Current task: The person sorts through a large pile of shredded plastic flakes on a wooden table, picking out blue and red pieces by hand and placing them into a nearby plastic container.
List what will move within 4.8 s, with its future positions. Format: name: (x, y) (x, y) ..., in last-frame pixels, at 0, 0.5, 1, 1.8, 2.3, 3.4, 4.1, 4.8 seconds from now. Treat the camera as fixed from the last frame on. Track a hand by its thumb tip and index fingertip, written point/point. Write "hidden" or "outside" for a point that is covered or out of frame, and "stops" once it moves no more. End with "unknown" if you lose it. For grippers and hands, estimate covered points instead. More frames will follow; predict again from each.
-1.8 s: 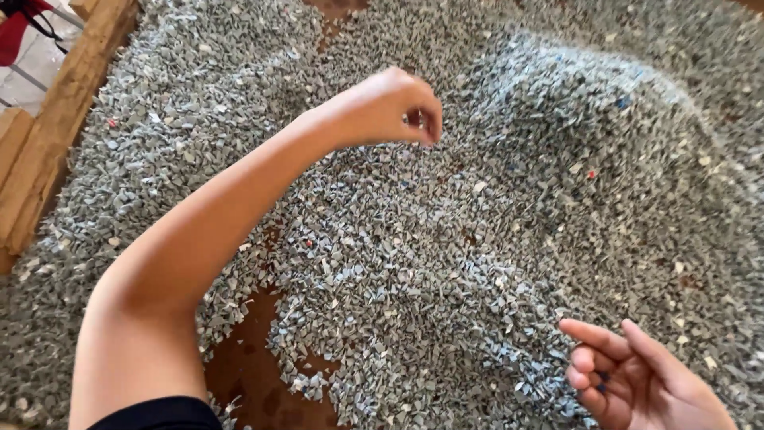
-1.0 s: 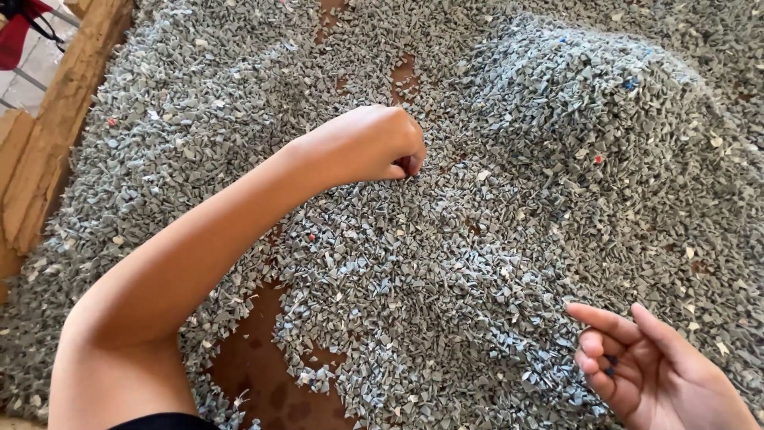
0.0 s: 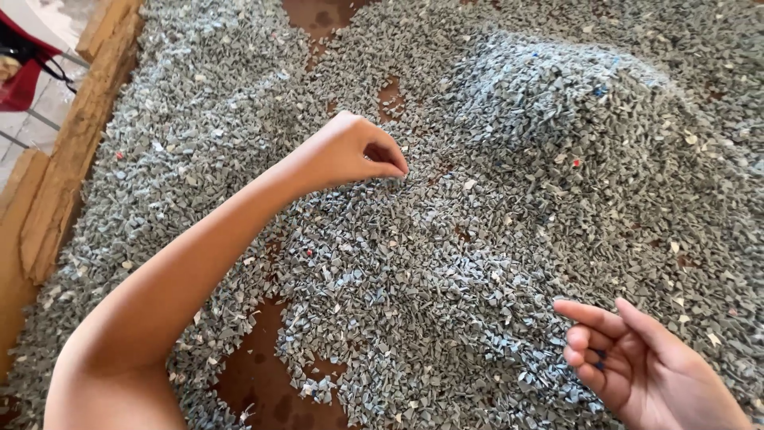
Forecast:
small bunch of blue plastic flakes: (600, 360) (587, 375) (582, 395) (575, 429) (617, 400) outside outside outside
left hand: (404, 178)/(406, 178) (471, 249)/(477, 244) (579, 429)/outside (560, 332)/(609, 306) (449, 342)/(494, 308) (748, 393)/(749, 386) (749, 338)/outside (581, 246)/(590, 248)
right hand: (623, 305)/(561, 310) (606, 317)/(539, 322) (575, 348)/(526, 369) (571, 360)/(505, 391) (626, 328)/(555, 351) outside/(743, 355) outside/(744, 358) outside

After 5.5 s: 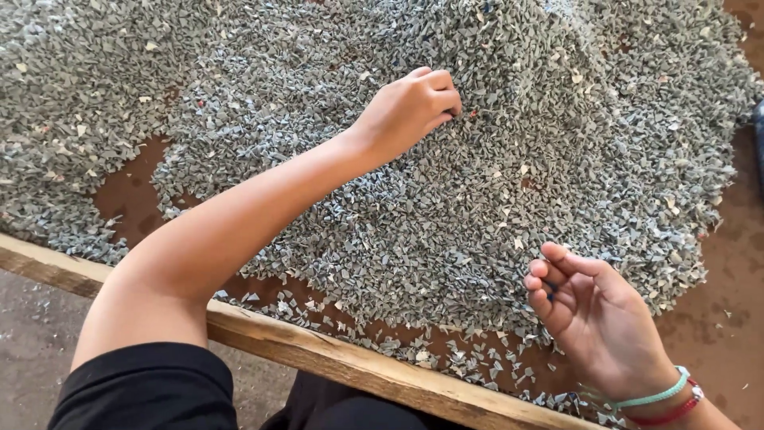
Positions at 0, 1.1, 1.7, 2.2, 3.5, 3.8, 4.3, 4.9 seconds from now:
left hand: (450, 118)/(456, 113) (509, 214)/(516, 214) (558, 214)/(582, 212) (436, 128)/(449, 130) (335, 151)/(351, 155) (317, 128)/(336, 132) (326, 142)/(346, 143) (331, 148)/(351, 150)
right hand: (567, 258)/(550, 250) (566, 253)/(522, 243) (585, 238)/(531, 238) outside (434, 153)/(413, 121) (379, 83)/(358, 50) (450, 177)/(442, 167) (457, 189)/(451, 173)

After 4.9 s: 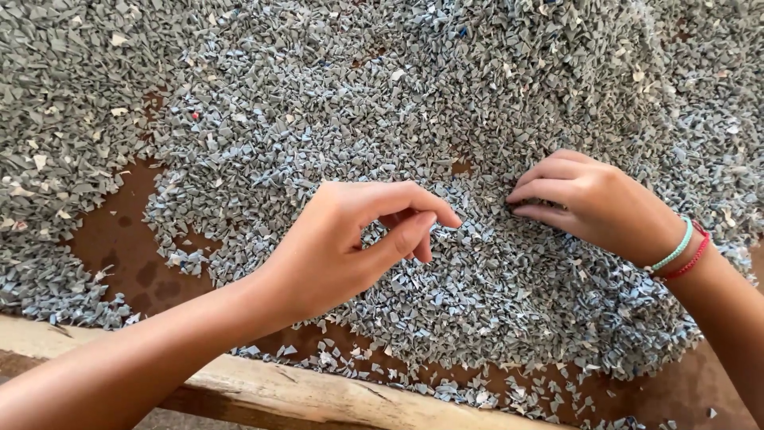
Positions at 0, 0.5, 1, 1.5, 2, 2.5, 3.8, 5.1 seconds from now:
left hand: (431, 226)/(456, 227) (433, 222)/(457, 226) (428, 213)/(455, 217) (414, 207)/(443, 207) (422, 214)/(449, 217) (422, 211)/(447, 215) (416, 210)/(442, 212) (423, 217)/(448, 222)
right hand: (524, 222)/(516, 203) (516, 221)/(510, 206) (589, 200)/(594, 195) outside (594, 155)/(594, 105) (592, 299)/(549, 220) (636, 317)/(598, 246) (592, 168)/(592, 167)

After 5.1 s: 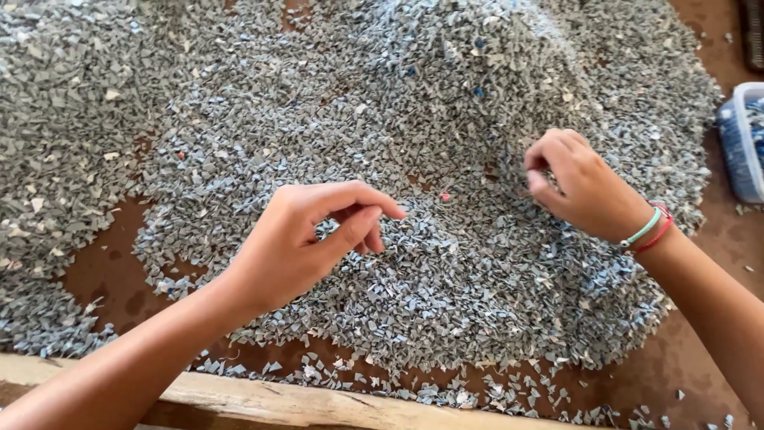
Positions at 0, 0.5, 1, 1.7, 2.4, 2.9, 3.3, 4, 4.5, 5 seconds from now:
blue plastic flake: (477, 92) (477, 92) (477, 92) hidden hidden (472, 123) (449, 128) stops
left hand: (378, 218)/(401, 221) (381, 221)/(405, 224) (377, 217)/(402, 222) (372, 220)/(395, 225) (374, 225)/(398, 224) (376, 228)/(400, 229) (378, 231)/(402, 233) stops
right hand: (536, 174)/(536, 174) (742, 135)/(734, 154) outside (459, 124)/(459, 115) (458, 121)/(460, 107) (482, 116)/(486, 123) (495, 172)/(510, 195) (411, 78)/(406, 66) (407, 84)/(408, 79) (415, 84)/(416, 82)

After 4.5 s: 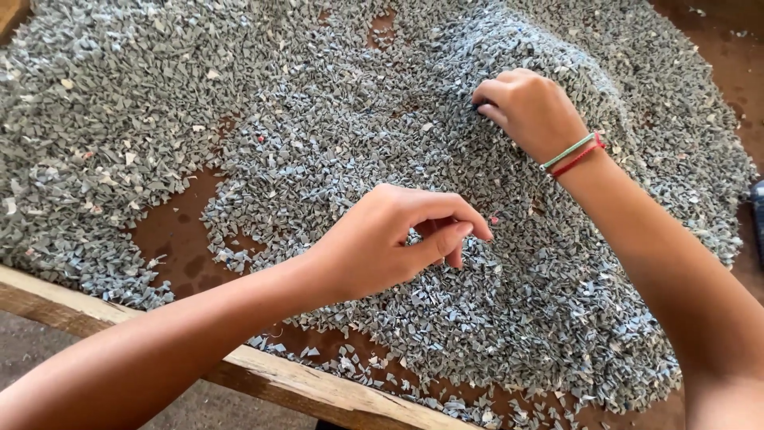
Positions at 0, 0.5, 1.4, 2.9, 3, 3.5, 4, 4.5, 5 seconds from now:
bright blue plastic flake: (474, 106) (481, 109) hidden (411, 257) (411, 257) (416, 259) (416, 261) (416, 275) (412, 270)
blue plastic flake: (533, 151) (533, 151) (533, 151) (533, 151) (533, 151) (533, 151) (551, 148) (450, 245) hidden
left hand: (468, 232)/(488, 240) (468, 231)/(489, 238) (433, 192)/(436, 204) (417, 214)/(446, 243) (418, 214)/(447, 243) (423, 215)/(451, 246) (426, 218)/(453, 249) (432, 241)/(454, 262) (429, 233)/(459, 258)
right hand: (478, 110)/(479, 106) (487, 112)/(488, 110) (482, 218)/(473, 207) (552, 152)/(558, 138) (558, 150)/(561, 137) (527, 178)/(525, 162) (546, 162)/(551, 161) (452, 261)/(444, 257) (530, 108)/(535, 91)

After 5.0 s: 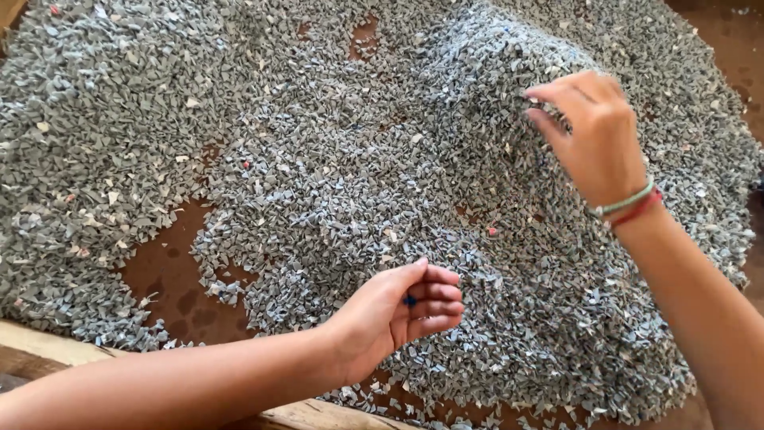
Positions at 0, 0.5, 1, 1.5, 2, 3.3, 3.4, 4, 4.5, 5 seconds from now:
dark blue plastic flake: (526, 96) hidden hidden hidden (550, 121) hidden hidden hidden hidden hidden
left hand: (425, 260)/(457, 284) (424, 257)/(456, 283) (424, 255)/(456, 280) (426, 257)/(457, 280) (427, 254)/(457, 279) outside outside (429, 137)/(397, 158) (346, 138)/(346, 159) (356, 152)/(371, 176)
right hand: (524, 119)/(528, 102) (542, 99)/(545, 92) (549, 103)/(553, 92) (536, 111)/(547, 92) (552, 125)/(555, 127) (702, 411)/(723, 413) (699, 400)/(726, 406) (676, 371)/(664, 356) (388, 178)/(391, 118) (447, 347)/(405, 262)

